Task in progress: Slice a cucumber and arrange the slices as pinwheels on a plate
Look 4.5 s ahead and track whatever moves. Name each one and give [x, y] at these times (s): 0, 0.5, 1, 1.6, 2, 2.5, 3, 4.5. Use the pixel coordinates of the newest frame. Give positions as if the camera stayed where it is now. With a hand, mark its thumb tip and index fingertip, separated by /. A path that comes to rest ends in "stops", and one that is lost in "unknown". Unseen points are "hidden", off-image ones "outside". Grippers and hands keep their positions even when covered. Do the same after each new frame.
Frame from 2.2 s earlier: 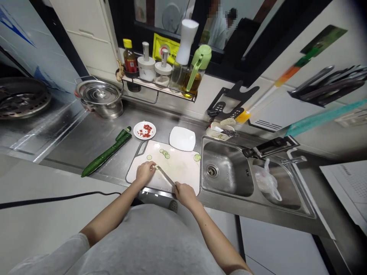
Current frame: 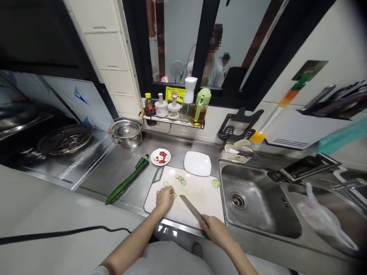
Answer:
kitchen knife: [196, 213] [197, 207] [203, 202] [203, 204] [198, 204] [191, 210] [188, 211] [188, 215]
thin cucumber slice: [174, 195] [166, 183] hidden hidden hidden hidden hidden hidden
thin cucumber slice: hidden hidden hidden [184, 183] [178, 194] stops
left hand: [171, 195]/[173, 193] [163, 182]/[165, 181] [181, 181]/[183, 179] [183, 182]/[184, 182] [176, 191]/[178, 191] [172, 195]/[173, 191] stops
right hand: [204, 221]/[202, 223] [203, 216]/[203, 219] [208, 211]/[207, 213] [208, 215]/[207, 217] [205, 214]/[204, 217] [200, 220]/[199, 222] [196, 220]/[196, 223] [200, 233]/[195, 228]

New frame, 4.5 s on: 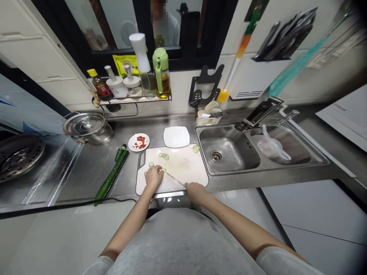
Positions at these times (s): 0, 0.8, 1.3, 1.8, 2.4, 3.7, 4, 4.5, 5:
kitchen knife: [178, 182] [185, 180] [185, 179] [187, 176] [189, 177] [179, 179] [177, 180] stops
thin cucumber slice: [163, 170] [154, 164] [152, 163] hidden hidden hidden hidden hidden hidden
thin cucumber slice: hidden hidden hidden hidden [168, 156] [158, 167] stops
left hand: [161, 170]/[162, 168] [151, 165]/[152, 163] [151, 162]/[151, 163] [155, 161]/[155, 160] [165, 158]/[167, 156] [161, 169]/[163, 167] stops
right hand: [190, 191]/[187, 189] [193, 186]/[193, 189] [193, 185]/[192, 187] [193, 181]/[193, 184] [196, 182]/[195, 184] [186, 183]/[186, 184] [187, 186]/[184, 185] stops

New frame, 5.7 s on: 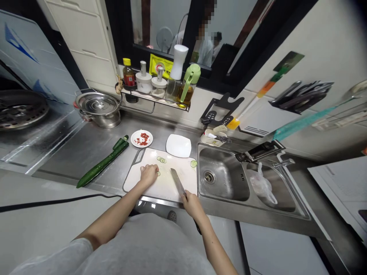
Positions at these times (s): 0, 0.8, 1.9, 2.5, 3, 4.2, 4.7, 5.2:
kitchen knife: [179, 186] [176, 185] [183, 183] [181, 183] [180, 184] [170, 189] [168, 189] [167, 187]
thin cucumber slice: [158, 173] [145, 168] [150, 165] [150, 165] [150, 165] hidden hidden hidden
thin cucumber slice: hidden hidden [165, 160] [163, 166] [163, 172] [158, 174] stops
left hand: [156, 172]/[158, 172] [145, 167]/[145, 166] [165, 161]/[166, 160] [161, 167]/[165, 168] [158, 171]/[162, 175] [155, 172]/[156, 172] stops
right hand: [183, 194]/[183, 195] [180, 193]/[179, 194] [186, 193]/[185, 194] [186, 192]/[184, 193] [184, 193]/[182, 193] [175, 197]/[175, 198] [174, 198]/[172, 197] [173, 197]/[171, 196]

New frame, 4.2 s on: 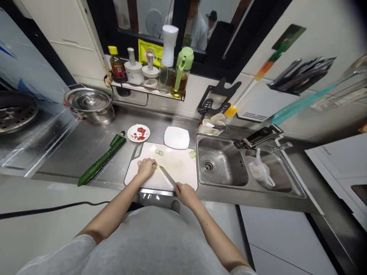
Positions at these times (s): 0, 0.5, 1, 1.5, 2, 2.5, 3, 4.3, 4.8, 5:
kitchen knife: [171, 180] [169, 180] [168, 179] [171, 182] [177, 181] [179, 179] [179, 177] [179, 179] [170, 180] [168, 180]
thin cucumber slice: [158, 167] [158, 167] [158, 166] [159, 167] [159, 167] [145, 162] hidden hidden hidden hidden
thin cucumber slice: hidden hidden hidden hidden [161, 153] [161, 153] [161, 153] [158, 166] [155, 166] [155, 166]
left hand: [155, 165]/[156, 165] [155, 165]/[157, 166] [155, 165]/[157, 166] [156, 166]/[157, 166] [157, 167]/[160, 168] [147, 162]/[147, 162] [151, 156]/[152, 154] [156, 164]/[157, 162] [151, 166]/[154, 165] [152, 166]/[154, 165]

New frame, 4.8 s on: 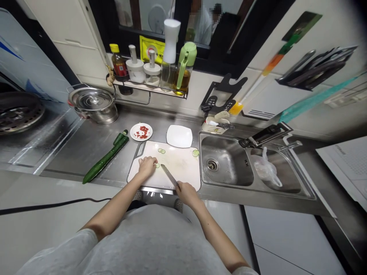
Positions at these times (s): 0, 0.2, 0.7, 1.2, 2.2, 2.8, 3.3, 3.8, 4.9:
kitchen knife: [172, 179] [170, 179] [167, 179] [166, 177] [174, 180] [179, 176] [177, 174] [179, 173] [183, 173]
thin cucumber slice: [158, 165] [157, 165] [157, 164] [157, 163] [158, 165] [159, 167] [149, 161] [149, 160] hidden
thin cucumber slice: [163, 151] [163, 151] [163, 151] [163, 151] [163, 151] [163, 151] [163, 151] [163, 151] [163, 159]
left hand: [154, 165]/[156, 164] [154, 165]/[157, 164] [154, 165]/[157, 164] [154, 165]/[157, 164] [156, 164]/[157, 164] [158, 168]/[160, 169] [148, 161]/[149, 160] [148, 159]/[148, 159] [161, 158]/[163, 158]
right hand: [177, 187]/[177, 188] [175, 186]/[175, 187] [174, 187]/[172, 187] [172, 187]/[170, 185] [179, 186]/[178, 188] [183, 183]/[182, 185] [182, 182]/[181, 185] [183, 181]/[182, 183] [187, 182]/[186, 184]

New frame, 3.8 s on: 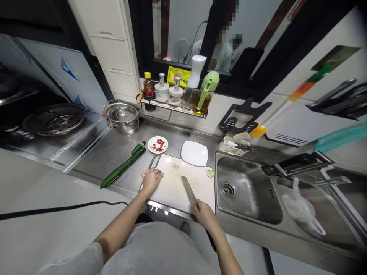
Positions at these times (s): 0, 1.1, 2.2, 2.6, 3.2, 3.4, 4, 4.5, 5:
kitchen knife: [191, 194] [195, 195] [185, 199] [184, 198] [184, 198] [183, 196] [187, 202] [196, 201] [194, 200]
thin cucumber slice: [176, 167] [176, 176] [175, 182] [175, 183] [174, 182] [174, 182] [175, 182] [174, 185] [161, 176]
left hand: [161, 173]/[161, 173] [174, 174]/[176, 174] [171, 180]/[173, 180] [171, 180]/[173, 180] [171, 180]/[173, 180] [171, 180]/[173, 180] [172, 181]/[173, 180] [171, 182]/[172, 182] [158, 174]/[160, 174]
right hand: [195, 204]/[193, 206] [200, 206]/[198, 208] [190, 207]/[189, 208] [191, 208]/[189, 208] [191, 208]/[188, 207] [191, 208]/[188, 206] [195, 215]/[192, 214] [201, 212]/[199, 215] [198, 211]/[196, 214]

